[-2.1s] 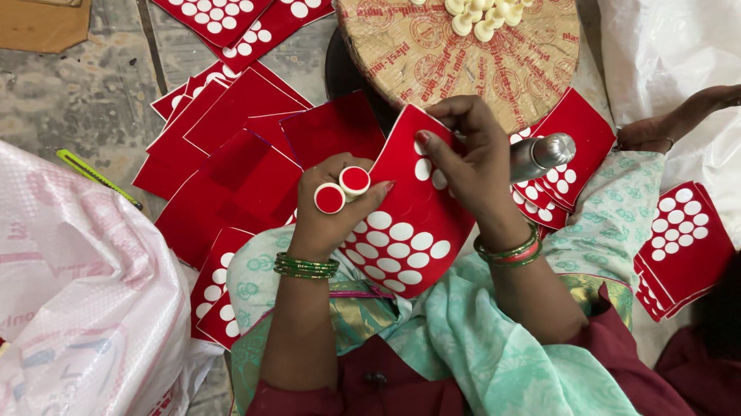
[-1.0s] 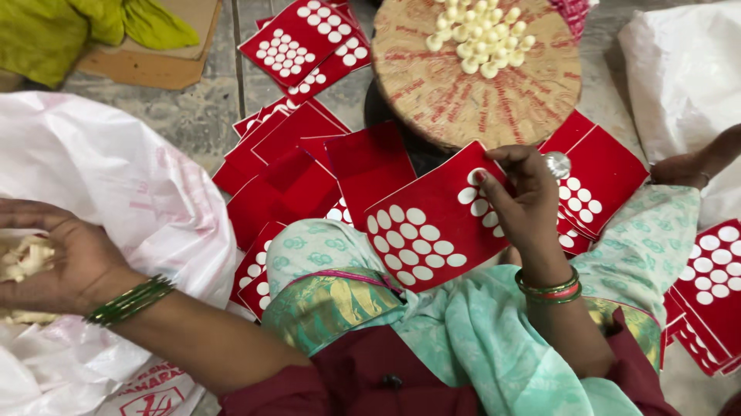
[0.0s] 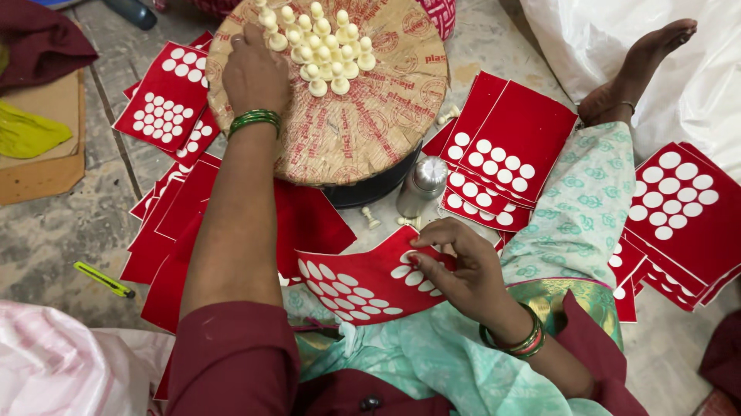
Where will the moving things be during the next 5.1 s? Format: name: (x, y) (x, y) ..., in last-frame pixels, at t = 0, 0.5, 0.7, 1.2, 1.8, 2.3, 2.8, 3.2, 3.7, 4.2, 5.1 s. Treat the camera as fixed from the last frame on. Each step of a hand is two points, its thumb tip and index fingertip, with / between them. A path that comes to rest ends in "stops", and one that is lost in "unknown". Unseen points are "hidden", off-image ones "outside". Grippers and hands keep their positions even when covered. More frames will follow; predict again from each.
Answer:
red felt sticker sheet: (373, 281) (389, 272) (393, 270) (397, 269) (413, 257) (456, 247) (435, 250) (419, 253) (403, 273) (405, 301) (421, 275)
pair of cream chess pawns: hidden (273, 72) (277, 78) (271, 62) (217, 87) (310, 232) (358, 265) (346, 271) (360, 288) (365, 292) (382, 296)
left hand: (274, 52)/(254, 38) (265, 72)/(251, 68) (272, 88)/(253, 69) (279, 83)/(257, 64) (237, 94)/(218, 90) (351, 220)/(348, 207) (386, 259)/(388, 253) (374, 262)/(374, 255) (387, 279)/(379, 280) (389, 284)/(376, 285) (400, 292)/(382, 289)
right hand: (418, 261)/(416, 243) (434, 252)/(433, 237) (439, 249)/(437, 234) (444, 248)/(444, 236) (465, 231)/(464, 219) (471, 213)/(457, 213) (407, 209)/(396, 204) (422, 264)/(416, 246) (411, 292)/(409, 260) (409, 299)/(400, 275) (438, 248)/(432, 245)

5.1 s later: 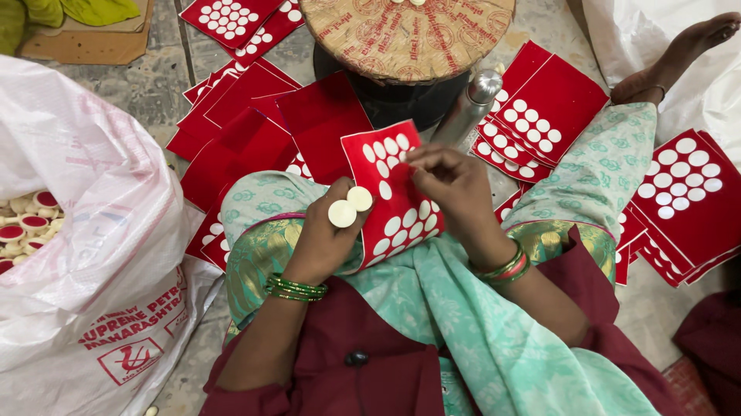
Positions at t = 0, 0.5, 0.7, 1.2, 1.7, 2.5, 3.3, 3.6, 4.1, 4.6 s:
red felt sticker sheet: (391, 194) (396, 182) (396, 182) (386, 190) (405, 184) (402, 187) (388, 193) (386, 218) (394, 221) (404, 206)
pair of cream chess pawns: (351, 206) (360, 213) (362, 213) (354, 215) (370, 235) (322, 207) (336, 208) (340, 212) (354, 218) (364, 211)
left hand: (368, 206)/(353, 200) (373, 217)/(364, 200) (374, 218)/(366, 200) (366, 217)/(364, 199) (380, 229)/(372, 208) (355, 198)/(347, 195) (365, 206)/(360, 194) (362, 216)/(362, 192) (367, 222)/(366, 194) (371, 216)/(369, 178)
right hand: (413, 171)/(409, 166) (375, 213)/(383, 210) (375, 218)/(382, 211) (389, 231)/(377, 218) (376, 219)/(369, 222) (452, 141)/(463, 118) (377, 210)/(376, 175) (380, 214)/(375, 188) (392, 205)/(385, 194) (422, 172)/(428, 162)

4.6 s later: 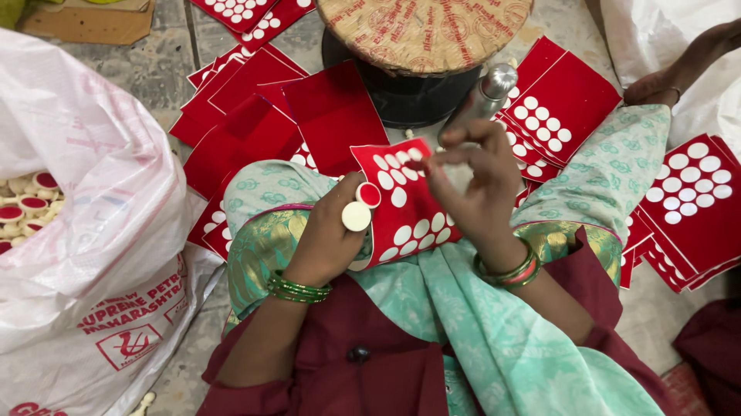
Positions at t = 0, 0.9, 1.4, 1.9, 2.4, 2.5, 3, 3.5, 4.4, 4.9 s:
red felt sticker sheet: (403, 202) (400, 190) (408, 181) (413, 187) (397, 182) (396, 181) (409, 148) (513, 115) (586, 118) (581, 119)
pair of cream chess pawns: (362, 206) (368, 205) (371, 206) (370, 221) (352, 213) (342, 215) (31, 183) hidden hidden hidden
left hand: (369, 211)/(369, 172) (378, 216)/(372, 189) (380, 215)/(372, 189) (393, 223)/(374, 195) (369, 209)/(362, 192) (364, 209)/(359, 193) (46, 162)/(54, 152) (256, 37)/(250, 33) outside outside
right hand: (423, 168)/(430, 159) (370, 235)/(374, 225) (391, 227)/(374, 196) (377, 233)/(358, 231) (434, 195)/(409, 169) (470, 153)/(477, 125) (453, 135)/(451, 116) (563, 118)/(574, 102) (637, 138)/(643, 132) (629, 138)/(637, 129)

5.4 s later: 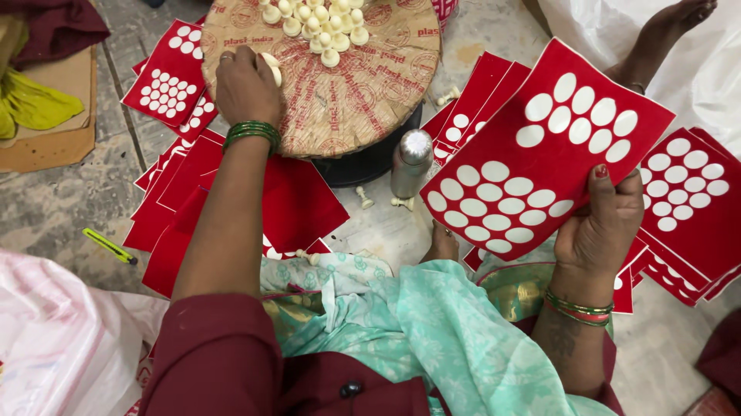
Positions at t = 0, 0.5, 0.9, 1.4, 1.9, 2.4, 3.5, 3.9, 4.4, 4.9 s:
red felt sticker sheet: (544, 150) (548, 148) (545, 149) (532, 153) (396, 203) (311, 257) (307, 308) (309, 302) stops
pair of cream chess pawns: (270, 69) (276, 78) (279, 63) (228, 136) (267, 257) (253, 297) (257, 340) (267, 327) (277, 322) (298, 335)
left hand: (258, 57)/(251, 59) (282, 101)/(257, 78) (272, 71)/(257, 52) (247, 141)/(247, 129) (331, 242)/(283, 237) (291, 264)/(261, 290) (299, 305)/(270, 322) (306, 292)/(272, 315) (311, 286)/(278, 310) (312, 291)/(287, 316)
right hand: (600, 168)/(607, 154) (602, 167)/(610, 153) (600, 168)/(605, 157) (582, 167)/(591, 152) (442, 187)/(445, 161) (339, 259)/(357, 229) (322, 310)/(313, 283) (325, 296)/(318, 279) (334, 280)/(327, 273) (324, 280)/(320, 269)

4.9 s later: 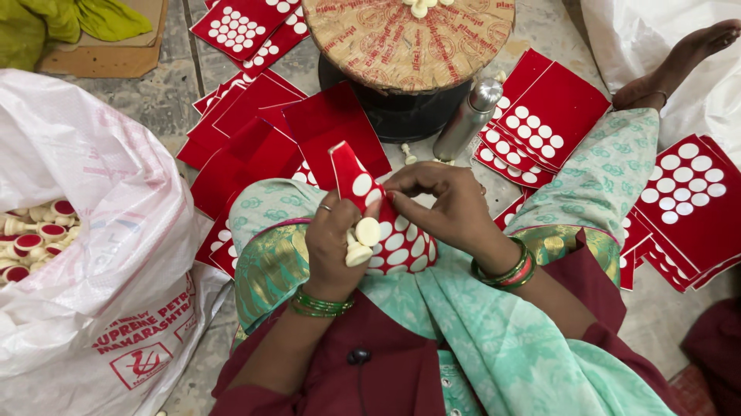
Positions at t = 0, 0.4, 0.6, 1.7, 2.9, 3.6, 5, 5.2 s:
red felt sticker sheet: (380, 213) (383, 212) (389, 202) (386, 192) (412, 185) (387, 225) (355, 222) (361, 219)
pair of cream chess pawns: (362, 240) (359, 235) (356, 242) (355, 251) (311, 233) (311, 242) (306, 239) (315, 246)
left hand: (380, 205)/(356, 221) (386, 210)/(356, 220) (384, 217)/(355, 226) (382, 231)/(354, 234) (344, 190)/(314, 182) (366, 247)/(325, 242) (361, 218)/(321, 232) (363, 221)/(328, 238)
right hand: (392, 196)/(388, 188) (410, 192)/(404, 183) (421, 208)/(423, 198) (377, 261)/(372, 248) (457, 167)/(471, 141) (387, 175)/(385, 143) (377, 235)/(374, 208) (384, 230)/(378, 211)

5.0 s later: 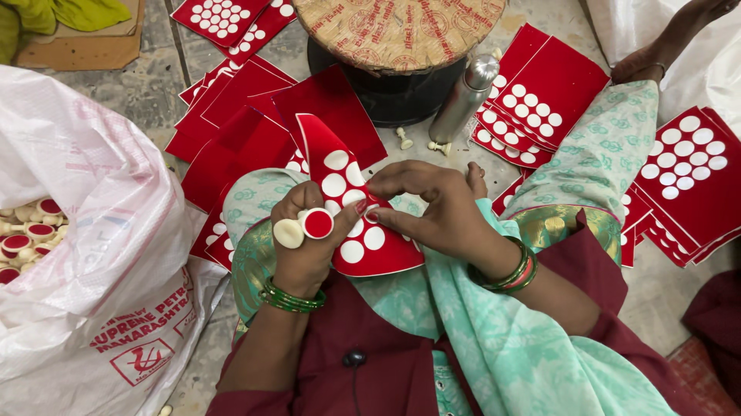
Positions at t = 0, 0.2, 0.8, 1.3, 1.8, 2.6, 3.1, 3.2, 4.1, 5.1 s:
red felt sticker sheet: (353, 208) (359, 205) (372, 190) (378, 176) (381, 172) (372, 176) (381, 173) (382, 172) (399, 168) (380, 191)
pair of cream chess pawns: (303, 228) (313, 234) (341, 212) (360, 213) (366, 211) (355, 209) (364, 220) (364, 221) (19, 209) hidden
left hand: (359, 204)/(319, 220) (361, 207)/(327, 226) (372, 198)/(340, 216) (377, 200)/(346, 212) (375, 207)/(351, 209) (372, 207)/(344, 199) (380, 210)/(364, 194) (386, 217)/(369, 187) outside/(8, 156) (386, 201)/(370, 131)
right hand: (376, 220)/(373, 193) (383, 215)/(376, 196) (406, 194)/(412, 195) (363, 230)/(352, 241) (358, 228)/(353, 238) (377, 249)/(361, 236) (352, 232)/(353, 215) (356, 218)/(358, 214) (447, 121)/(448, 133) (389, 142)/(401, 130)

